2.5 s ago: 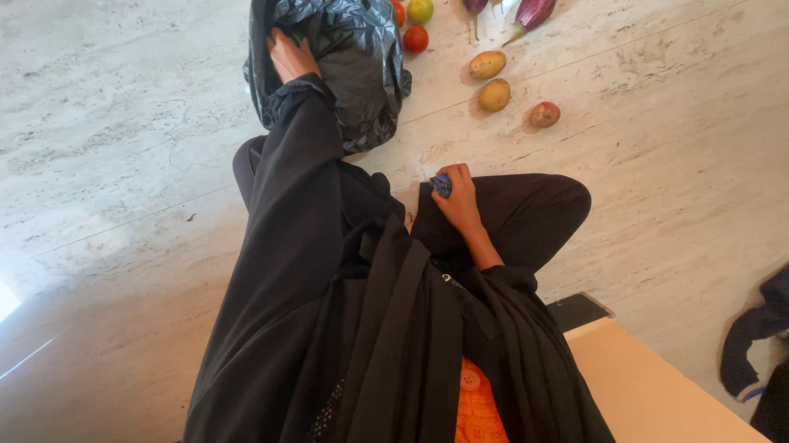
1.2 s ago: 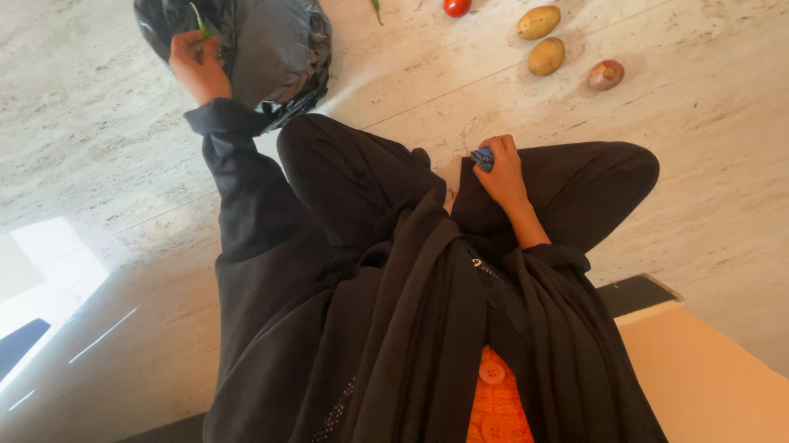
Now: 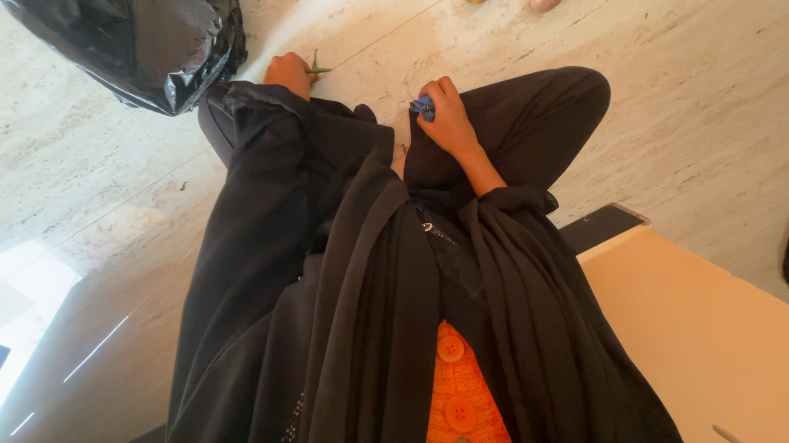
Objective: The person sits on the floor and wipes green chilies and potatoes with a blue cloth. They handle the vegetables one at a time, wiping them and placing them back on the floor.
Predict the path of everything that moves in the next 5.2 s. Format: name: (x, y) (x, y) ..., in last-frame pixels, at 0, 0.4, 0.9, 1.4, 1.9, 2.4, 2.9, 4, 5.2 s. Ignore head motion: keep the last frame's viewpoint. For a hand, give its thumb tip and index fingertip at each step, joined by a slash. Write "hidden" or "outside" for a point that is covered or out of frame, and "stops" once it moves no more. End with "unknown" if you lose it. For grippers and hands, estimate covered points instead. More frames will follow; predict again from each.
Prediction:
blue cloth: (423, 107) (425, 107) (436, 105) (432, 126) (424, 144) (432, 146) (440, 145) (430, 102) (412, 99)
green chili: (320, 70) (336, 74) (406, 90) (409, 92) (411, 110) (415, 107) (419, 108) (396, 103) (391, 103)
green chili: (314, 59) (325, 83) stops
left hand: (315, 77)/(308, 76) (332, 83)/(325, 83) (403, 99)/(408, 76) (404, 110)/(401, 86) (397, 135)/(400, 114) (407, 129)/(409, 112) (406, 131)/(410, 114) (392, 108)/(394, 97) (385, 102)/(390, 95)
right hand: (422, 115)/(423, 97) (420, 115)/(423, 96) (417, 97)/(420, 84) (420, 123)/(430, 96) (403, 136)/(411, 115) (418, 138)/(422, 117) (422, 143)/(427, 120) (410, 93)/(415, 87) (400, 94)/(406, 87)

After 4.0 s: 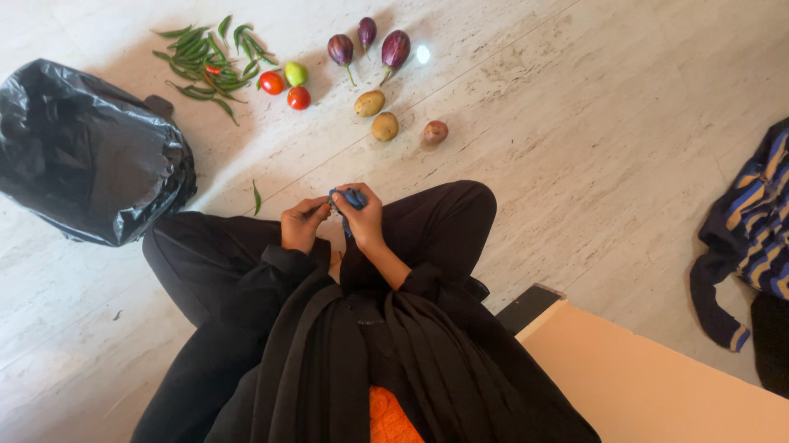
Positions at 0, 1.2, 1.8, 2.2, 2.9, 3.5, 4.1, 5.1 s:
blue cloth: (353, 199) (342, 199) (334, 206) (331, 204) (344, 189) (337, 198) stops
green chili: (330, 204) (330, 206) (318, 206) (318, 206) (328, 205) (315, 195) (316, 205) (318, 203)
left hand: (328, 209)/(329, 200) (325, 205)/(329, 199) (321, 202)/(324, 195) (320, 200)/(318, 192) (329, 207)/(327, 198) (316, 197)/(322, 195) stops
right hand: (335, 195)/(339, 190) (332, 198)/(336, 192) (327, 211)/(328, 198) (327, 209)/(327, 195) (331, 196)/(342, 188) (330, 201)/(336, 187) stops

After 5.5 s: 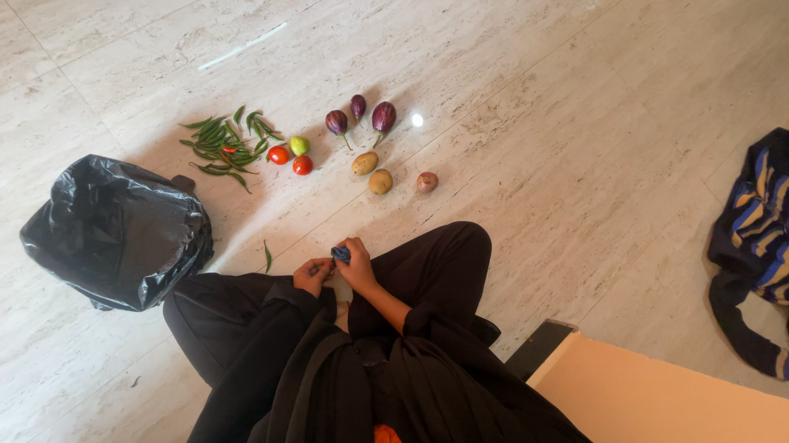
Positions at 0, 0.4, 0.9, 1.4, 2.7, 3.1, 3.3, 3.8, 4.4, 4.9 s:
blue cloth: (341, 255) (342, 251) (338, 254) (333, 258) (340, 255) (349, 244) (339, 256) (333, 257) (327, 266) (345, 247)
right hand: (336, 256)/(338, 248) (338, 255)/(340, 246) (334, 258)/(335, 247) (331, 262)/(331, 251) (334, 259)/(336, 250) (343, 249)/(344, 239) (332, 261)/(334, 250) (329, 263)/(331, 250) (326, 274)/(325, 258) (339, 250)/(342, 241)

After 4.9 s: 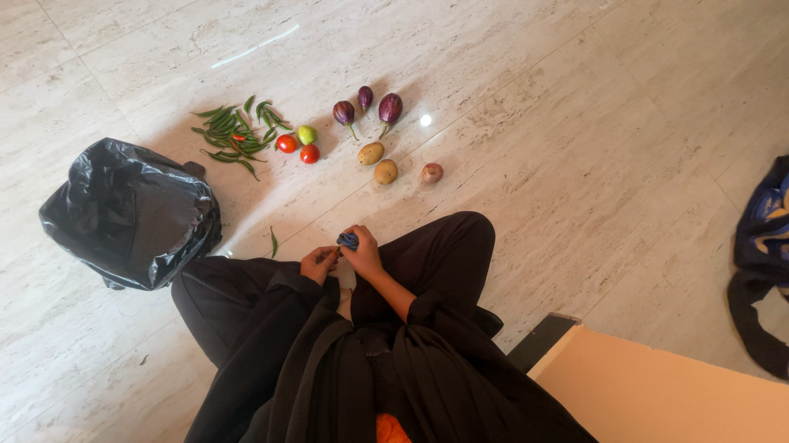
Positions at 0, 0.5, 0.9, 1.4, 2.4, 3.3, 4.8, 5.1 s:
blue cloth: (349, 241) (350, 236) (345, 242) (361, 230) (342, 243) (330, 254) (339, 239) (346, 232)
green chili: (337, 251) (340, 250) (330, 250) (335, 249) hidden hidden hidden (328, 231)
left hand: (337, 249)/(338, 245) (340, 250)/(340, 246) (340, 252)/(340, 241) (330, 244)/(334, 240) (337, 250)/(338, 243) (331, 251)/(332, 241) (329, 241)/(331, 233) (326, 239)/(326, 227)
right hand: (342, 244)/(346, 235) (342, 239)/(348, 230) (337, 250)/(340, 243) (352, 230)/(355, 225) (336, 246)/(339, 232) (328, 246)/(329, 242) (332, 237)/(334, 228) (338, 230)/(341, 220)

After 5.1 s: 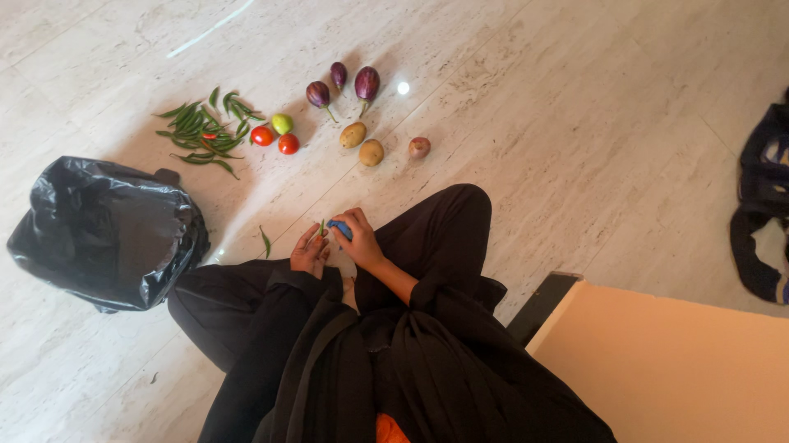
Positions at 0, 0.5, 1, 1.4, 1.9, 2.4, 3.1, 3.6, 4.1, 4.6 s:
blue cloth: (340, 229) (347, 227) (352, 225) (355, 225) (346, 238) (341, 242) (350, 227) (356, 223) (345, 240) (342, 241)
green chili: (322, 229) (293, 222) (206, 320) (305, 252) (323, 226) (330, 228) (340, 231) (344, 229) (338, 231) hidden
left hand: (321, 237)/(320, 225) (291, 233)/(290, 217) (189, 331)/(193, 318) (297, 261)/(300, 248) (322, 235)/(322, 224) (335, 242)/(337, 234) (337, 234)/(339, 228) (339, 237)/(343, 232) (336, 243)/(337, 235) (335, 243)/(337, 236)
right hand: (333, 228)/(334, 218) (340, 229)/(342, 218) (345, 226)/(347, 216) (347, 226)/(350, 217) (340, 239)/(341, 226) (337, 242)/(336, 232) (344, 226)/(345, 219) (350, 222)/(351, 215) (338, 239)/(340, 230) (337, 240)/(338, 232)

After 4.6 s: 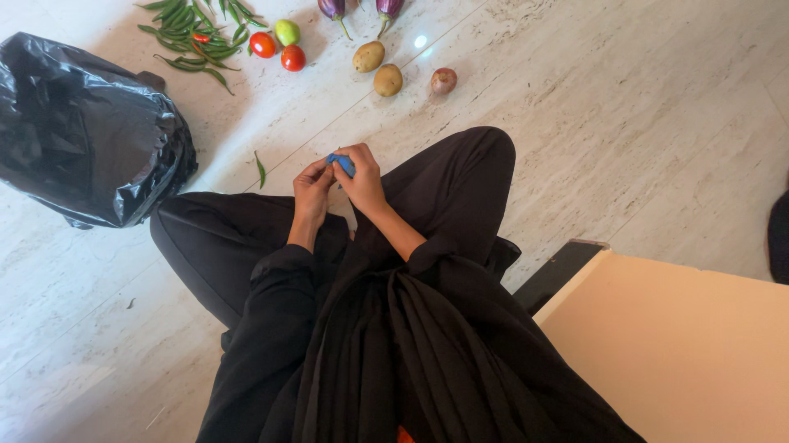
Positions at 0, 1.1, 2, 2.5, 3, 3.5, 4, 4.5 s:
blue cloth: (341, 164) (345, 155) (343, 160) (346, 157) stops

